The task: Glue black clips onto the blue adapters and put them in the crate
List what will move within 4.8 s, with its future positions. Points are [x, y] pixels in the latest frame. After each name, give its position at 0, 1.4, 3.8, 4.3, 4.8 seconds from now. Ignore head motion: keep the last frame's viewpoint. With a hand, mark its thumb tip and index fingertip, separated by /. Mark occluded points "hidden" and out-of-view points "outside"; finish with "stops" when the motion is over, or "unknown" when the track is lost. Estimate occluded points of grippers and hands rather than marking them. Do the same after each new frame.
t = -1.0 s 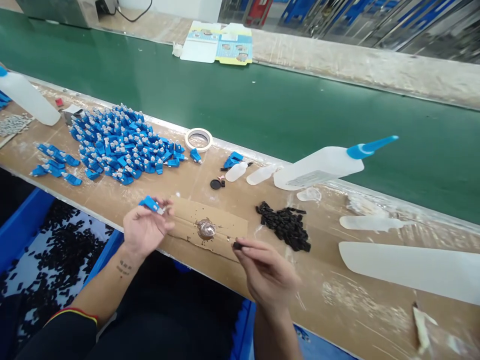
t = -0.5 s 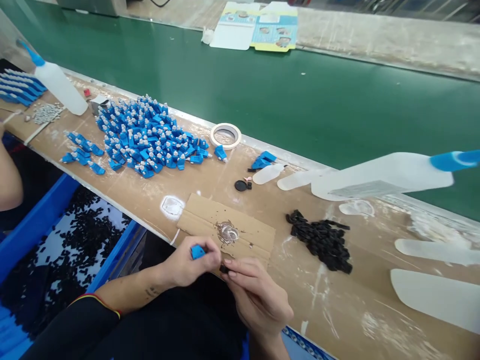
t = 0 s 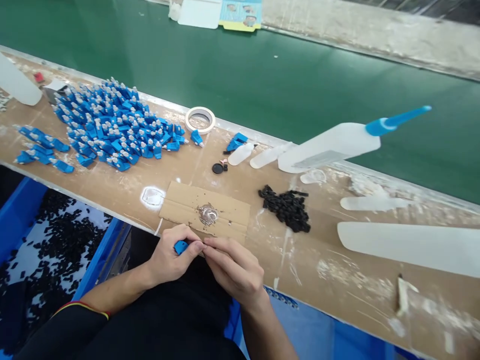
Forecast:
blue adapter with white tip: [181, 247] [199, 235] hidden hidden hidden
left hand: [203, 244]/[201, 250] [202, 248]/[211, 240] unknown
right hand: [208, 250]/[201, 251] [209, 246]/[204, 246] [363, 340]/[373, 346] [308, 222]/[303, 217] [326, 242]/[320, 239]

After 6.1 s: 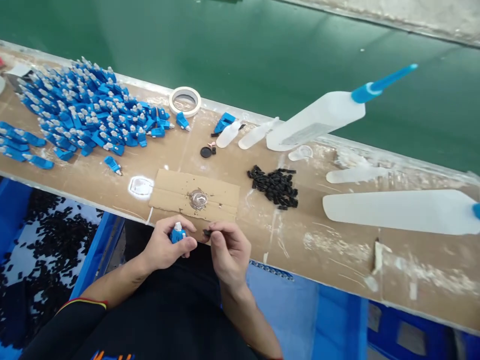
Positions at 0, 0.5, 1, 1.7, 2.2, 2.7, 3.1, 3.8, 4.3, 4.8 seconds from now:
blue adapter with white tip: [177, 234] [178, 240] [172, 215] [182, 224] [192, 222] [192, 234] [195, 230] [198, 231] [183, 221] [178, 221]
blue adapter with white tip: hidden hidden [160, 238] [164, 229] [174, 242] [174, 244] [172, 243] [174, 245] [162, 238] [158, 238]
small black clip: [208, 233] [196, 241] [216, 203] [204, 201] [228, 212] [197, 237] [251, 226] [275, 223] [210, 203] [203, 202]
left hand: [199, 242]/[196, 233] [201, 247]/[198, 243] [171, 218]/[179, 213] [184, 232]/[185, 218] [187, 219]/[198, 206] [192, 219]/[212, 225] [195, 235]/[205, 221] [193, 231]/[206, 224] [179, 222]/[190, 217] [173, 221]/[185, 216]
right hand: [212, 231]/[208, 229] [199, 245]/[199, 243] [217, 207]/[218, 208] [210, 206]/[206, 209] [228, 216]/[233, 214] [206, 238]/[196, 241] [249, 232]/[242, 228] [267, 226]/[246, 222] [220, 207]/[210, 208] [215, 206]/[203, 207]

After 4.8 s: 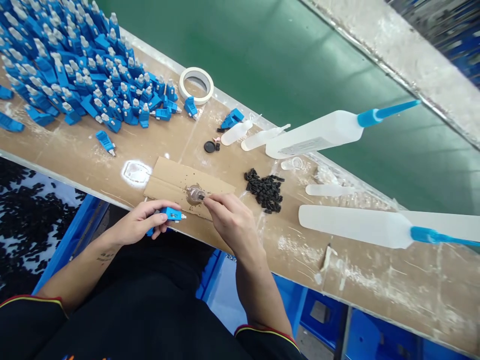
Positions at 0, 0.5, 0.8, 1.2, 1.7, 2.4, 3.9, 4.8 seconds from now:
blue adapter with white tip: [174, 214] [174, 215] [187, 217] [194, 217] [192, 222] [211, 247] hidden hidden
blue adapter with white tip: [151, 231] [150, 232] hidden hidden hidden hidden [207, 270] [193, 235]
small black clip: [201, 197] [208, 195] [234, 205] [203, 223] hidden hidden hidden hidden
left hand: [170, 214]/[181, 209] [170, 216]/[180, 210] [184, 218]/[191, 214] [193, 219]/[199, 216] [194, 229]/[201, 224] [200, 252]/[211, 259] [208, 280]/[219, 254] [213, 241]/[209, 242]
right hand: [213, 202]/[200, 202] [215, 202]/[207, 203] [232, 211]/[237, 207] [204, 226]/[201, 228] [200, 235]/[197, 227] [218, 259]/[209, 243] [298, 232]/[290, 225] [209, 244]/[211, 243]

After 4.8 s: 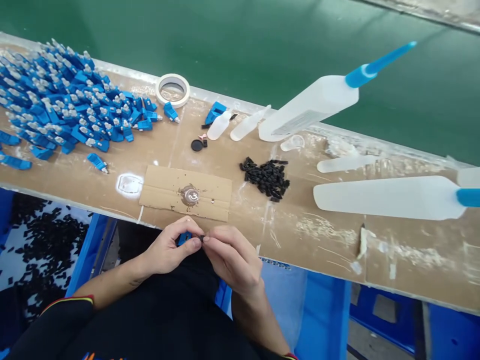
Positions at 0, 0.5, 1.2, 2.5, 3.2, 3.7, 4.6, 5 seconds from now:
blue adapter with white tip: [185, 238] [165, 235] [159, 220] [189, 221] [183, 231] [181, 232] [187, 265] [188, 247]
small black clip: [202, 239] [180, 236] [194, 197] [213, 227] [187, 232] [187, 234] hidden hidden
left hand: [203, 242]/[203, 243] [177, 236]/[180, 244] [161, 229]/[163, 203] [189, 235]/[191, 210] [186, 234]/[176, 238] [184, 234]/[178, 241] [187, 261]/[184, 263] [187, 259]/[190, 238]
right hand: [202, 246]/[198, 244] [182, 244]/[177, 248] [196, 200]/[197, 191] [213, 233]/[235, 218] [188, 238]/[210, 230] [184, 238]/[193, 231] [186, 283]/[184, 251] [186, 268]/[187, 243]

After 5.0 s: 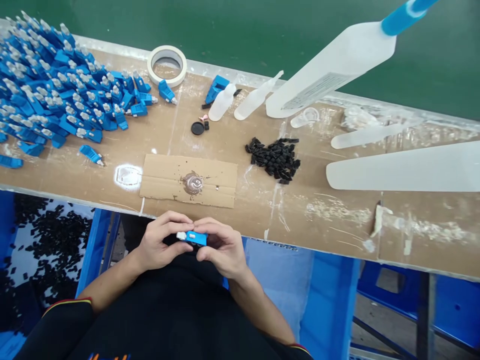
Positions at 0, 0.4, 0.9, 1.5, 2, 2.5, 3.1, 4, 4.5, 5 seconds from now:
blue adapter with white tip: [194, 238] [190, 232] [215, 241] [330, 260] hidden hidden hidden hidden hidden hidden
blue adapter with white tip: [91, 154] [91, 154] [91, 154] [91, 154] [91, 154] [91, 154] [88, 153] [85, 169] [183, 237] [161, 231]
small black clip: hidden hidden hidden hidden hidden hidden hidden [259, 194] [208, 235] [183, 233]
left hand: [194, 250]/[195, 229] [189, 239]/[192, 224] [214, 246]/[209, 240] [234, 258]/[241, 252] [222, 256]/[224, 250] [123, 200]/[111, 179] [111, 173]/[89, 151] [105, 183]/[86, 158] [210, 241]/[208, 243] [185, 235]/[175, 244]
right hand: [193, 260]/[193, 234] [191, 240]/[191, 223] [220, 251]/[218, 231] [341, 265]/[329, 260] [313, 236]/[311, 238] [390, 271]/[353, 262] [288, 179]/[282, 177] [260, 195]/[257, 190] [205, 240]/[206, 251] [184, 242]/[178, 243]

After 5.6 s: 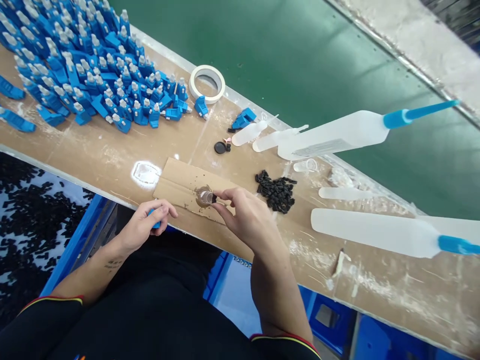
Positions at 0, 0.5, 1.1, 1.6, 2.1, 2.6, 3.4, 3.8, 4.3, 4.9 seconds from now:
blue adapter with white tip: [155, 218] [161, 212] [217, 228] [213, 231] [201, 232] [201, 234] [215, 248] [229, 253] [228, 249] [228, 245]
small black clip: [214, 198] [220, 199] [252, 240] [242, 241] [209, 238] [203, 236] hidden hidden hidden hidden
left hand: [170, 205]/[174, 218] [167, 222]/[171, 206] [214, 234]/[213, 221] [215, 238]/[218, 211] [202, 226]/[202, 228] [202, 229]/[205, 229] [214, 257]/[222, 241] [218, 268]/[223, 248] [217, 261]/[220, 243] [218, 260]/[221, 240]
right hand: [215, 201]/[217, 198] [220, 205]/[229, 203] [253, 247]/[270, 243] [243, 249]/[263, 246] [202, 246]/[230, 252] [200, 242]/[201, 242] [213, 256]/[222, 235] [220, 264]/[234, 248] [219, 264]/[229, 247] [223, 250]/[233, 247]

